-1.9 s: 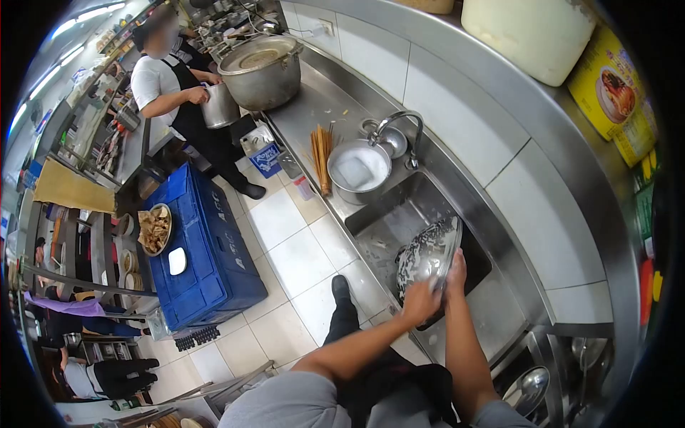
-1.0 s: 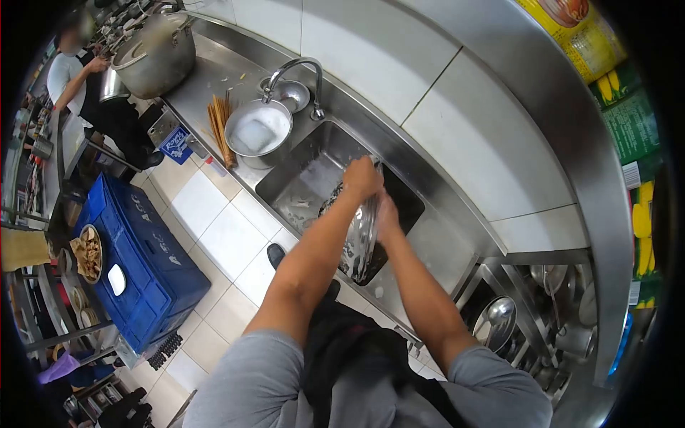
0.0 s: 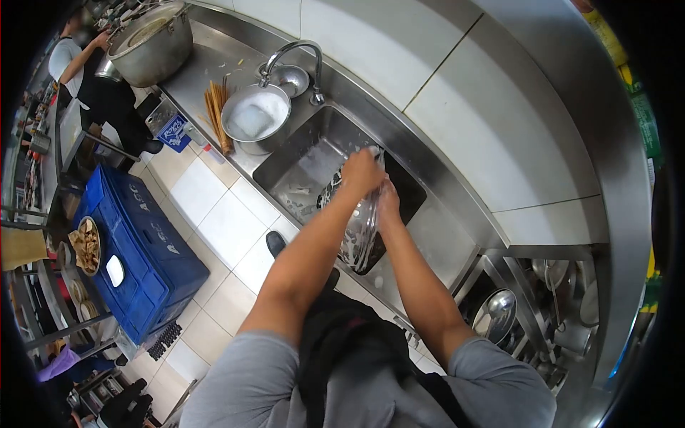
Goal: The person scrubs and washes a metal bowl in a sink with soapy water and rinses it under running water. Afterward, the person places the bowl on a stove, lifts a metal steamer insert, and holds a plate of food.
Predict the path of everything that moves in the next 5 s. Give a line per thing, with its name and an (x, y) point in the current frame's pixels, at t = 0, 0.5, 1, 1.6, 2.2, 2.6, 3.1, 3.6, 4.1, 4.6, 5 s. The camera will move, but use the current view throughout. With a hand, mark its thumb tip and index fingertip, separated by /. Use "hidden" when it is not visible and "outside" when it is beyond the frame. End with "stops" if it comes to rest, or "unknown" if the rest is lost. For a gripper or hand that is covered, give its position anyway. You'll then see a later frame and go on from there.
large domed metal bowl: (358, 219) (349, 204) (347, 195) (345, 197) (357, 217) (350, 197) (350, 197) (349, 200) (350, 196) (349, 194) (358, 219)
steel wool scourer: (375, 155) (370, 180) (370, 186) (368, 180) (371, 153) (361, 220) (358, 243) (358, 252) (359, 232) (368, 184) (373, 163)
left hand: (374, 160)/(370, 157) (374, 183)/(368, 173) (373, 194)/(366, 183) (373, 184)/(369, 174) (372, 162)/(369, 156) (366, 224)/(365, 213) (364, 238)/(363, 226) (362, 246)/(363, 233) (362, 236)/(364, 222) (366, 194)/(365, 182) (373, 170)/(369, 164)
right hand: (385, 171)/(373, 173) (386, 176)/(371, 175) (386, 179)/(370, 178) (383, 164)/(368, 165) (384, 174)/(368, 172) (382, 174)/(367, 174) (377, 139)/(368, 140) (381, 160)/(369, 159) (382, 165)/(368, 163) (380, 143)/(368, 149) (389, 169)/(373, 169)

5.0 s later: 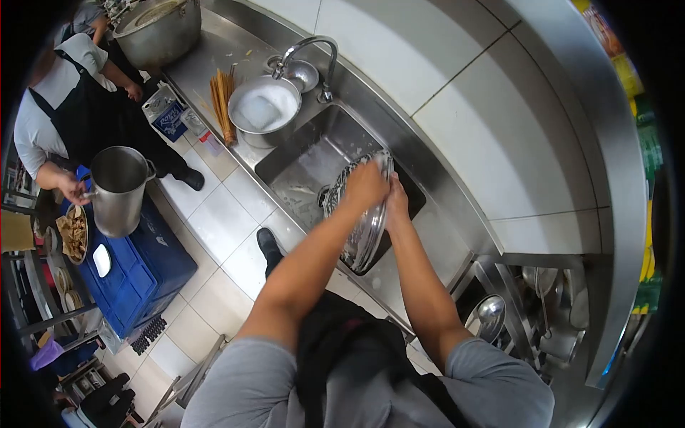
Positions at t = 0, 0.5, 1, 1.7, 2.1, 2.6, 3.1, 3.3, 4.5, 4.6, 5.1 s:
large domed metal bowl: (362, 219) (357, 197) (356, 197) (354, 193) (361, 201) (364, 216) (345, 200) (337, 189) (358, 191) (349, 183) (349, 203)
steel wool scourer: (380, 165) (377, 204) (366, 228) (382, 190) (374, 248) (386, 166) (259, 92) (259, 92) hidden hidden hidden
soapy pale sponge pad: (259, 111) (259, 111) (259, 111) (259, 111) (259, 111) (259, 111) (259, 111) (276, 115) (353, 136) (376, 162) (369, 148)
left hand: (381, 171)/(377, 166) (379, 211)/(377, 201) (370, 235)/(371, 224) (384, 196)/(380, 184) (379, 245)/(381, 234) (393, 175)/(385, 173) (261, 90)/(251, 85) (270, 122)/(266, 102) (364, 138)/(353, 125) (380, 158)/(373, 142) (371, 161)/(376, 154)
right hand: (395, 172)/(380, 171) (394, 174)/(378, 173) (392, 176)/(377, 171) (395, 177)/(376, 177) (399, 184)/(379, 182) (399, 192)/(381, 191) (361, 196)/(356, 194) (353, 179)/(350, 175) (390, 151)/(377, 165) (391, 155)/(375, 169) (359, 203)/(365, 189)

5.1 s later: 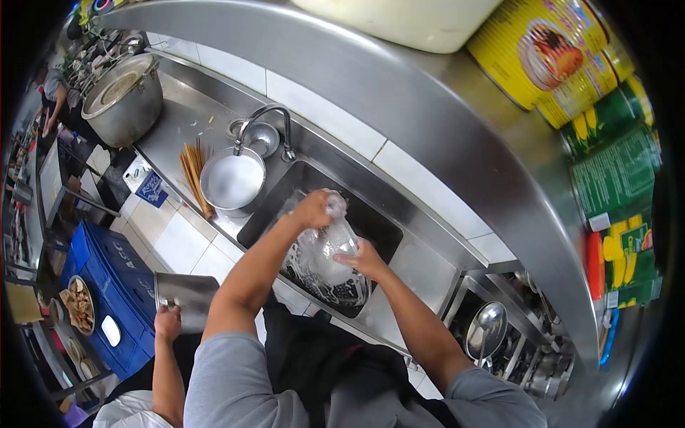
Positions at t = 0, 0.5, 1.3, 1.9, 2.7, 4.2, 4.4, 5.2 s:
large domed metal bowl: (327, 257) (329, 260) (346, 249) (333, 255) (323, 244) (337, 232) (332, 236) (330, 246)
soapy pale sponge pad: (334, 205) (350, 227) (332, 261) (328, 194) (318, 190) (296, 212) (330, 204) (297, 187)
left hand: (339, 217)/(342, 208) (350, 233)/(353, 224) (343, 260)/(334, 246) (337, 199)/(333, 189) (331, 195)/(328, 186) (310, 203)/(302, 197) (337, 204)/(327, 192) (305, 178)/(301, 183)
right hand: (336, 256)/(340, 240) (341, 262)/(344, 253) (369, 202)/(371, 210) (357, 225)/(360, 219) (334, 244)/(342, 227) (371, 226)/(373, 228) (368, 225)/(369, 227) (372, 258)/(372, 262)

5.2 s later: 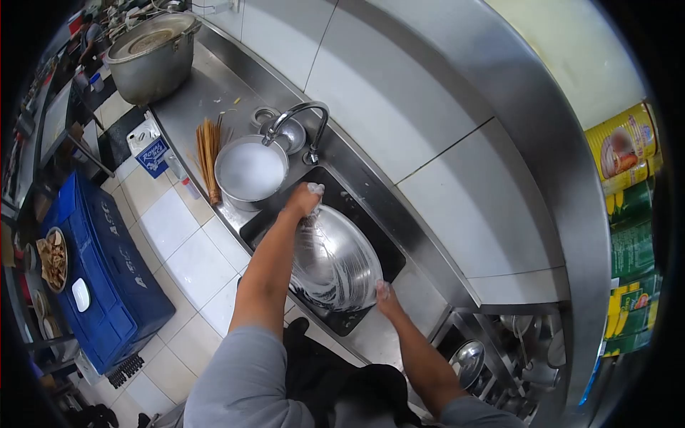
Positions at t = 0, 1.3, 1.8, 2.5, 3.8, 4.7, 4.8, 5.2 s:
soapy pale sponge pad: (314, 193) (303, 212) (307, 233) (354, 205) (321, 250) (326, 198) (329, 198) (333, 214)
left hand: (324, 186)/(317, 189) (314, 213)/(303, 205) (316, 233)/(302, 226) (356, 204)/(349, 201) (338, 252)/(331, 235) (333, 200)/(339, 197) (336, 204)/(342, 199) (341, 218)/(339, 211)
right hand: (374, 279)/(372, 283) (372, 260)/(371, 261) (380, 265)/(380, 265) (370, 289)/(371, 281) (372, 256)/(378, 249) (359, 295)/(363, 285) (356, 297)/(360, 286) (371, 244)/(373, 240)

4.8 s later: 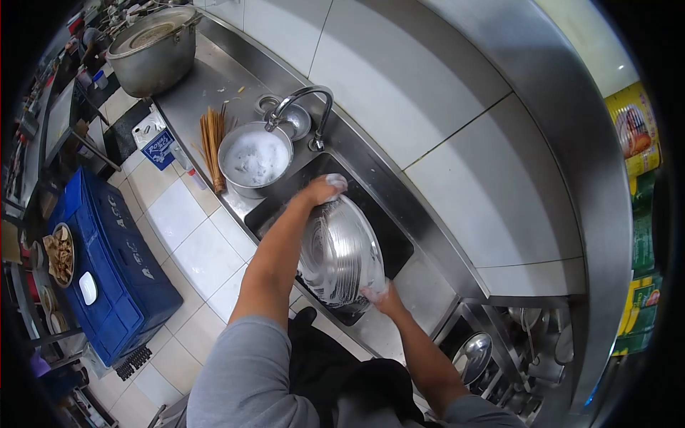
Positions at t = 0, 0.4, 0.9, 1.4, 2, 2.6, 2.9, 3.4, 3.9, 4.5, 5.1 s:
large domed metal bowl: (339, 250) (344, 257) (357, 258) (343, 254) (353, 257) (342, 252) (343, 252) (353, 254) (345, 245) (316, 229) (323, 243)
soapy pale sponge pad: (335, 184) (337, 201) (341, 213) (343, 197) (366, 253) (335, 195) (349, 207) (334, 212) (287, 202) (245, 151) (245, 151)
curved chrome faucet spout: (315, 89) (315, 89) (315, 89) (315, 89) (315, 89) (315, 89) (315, 89) (315, 89) (315, 89) (311, 138) hidden
left hand: (342, 191)/(348, 186) (347, 205)/(345, 198) (345, 212)/(344, 207) (356, 201)/(354, 192) (374, 254)/(370, 233) (341, 197)/(334, 191) (356, 209)/(345, 196) (344, 213)/(332, 199) (299, 208)/(296, 194) (314, 146)/(304, 140) (342, 159)/(346, 154)
right hand: (362, 285)/(366, 274) (378, 231)/(380, 227) (386, 264)/(393, 255) (376, 244)/(377, 232) (402, 228)/(395, 230) (382, 250)/(381, 247) (387, 258)/(386, 258) (395, 245)/(391, 250) (387, 231)/(391, 231) (353, 196)/(358, 200) (343, 183)/(349, 195)

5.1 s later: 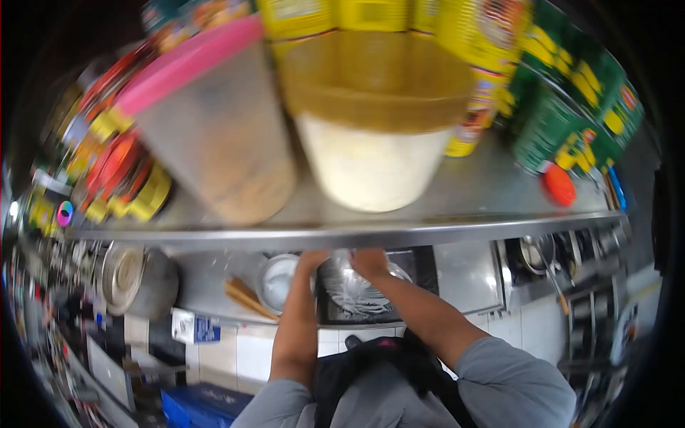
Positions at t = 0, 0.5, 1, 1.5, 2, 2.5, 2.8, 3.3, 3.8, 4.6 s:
left hand: (334, 236)/(332, 230) (334, 243)/(333, 237) (326, 264)/(327, 257) (349, 245)/(335, 236) (346, 252)/(346, 248) (337, 249)/(343, 247) (337, 242)/(340, 242) (357, 253)/(351, 247) (328, 247)/(332, 242) (316, 249)/(317, 241)
right hand: (349, 249)/(359, 251) (354, 258)/(360, 257) (341, 258)/(342, 249) (346, 249)/(344, 242) (353, 240)/(356, 237) (364, 244)/(369, 240) (354, 256)/(356, 252) (349, 251)/(351, 249) (371, 245)/(369, 235) (335, 259)/(342, 255)

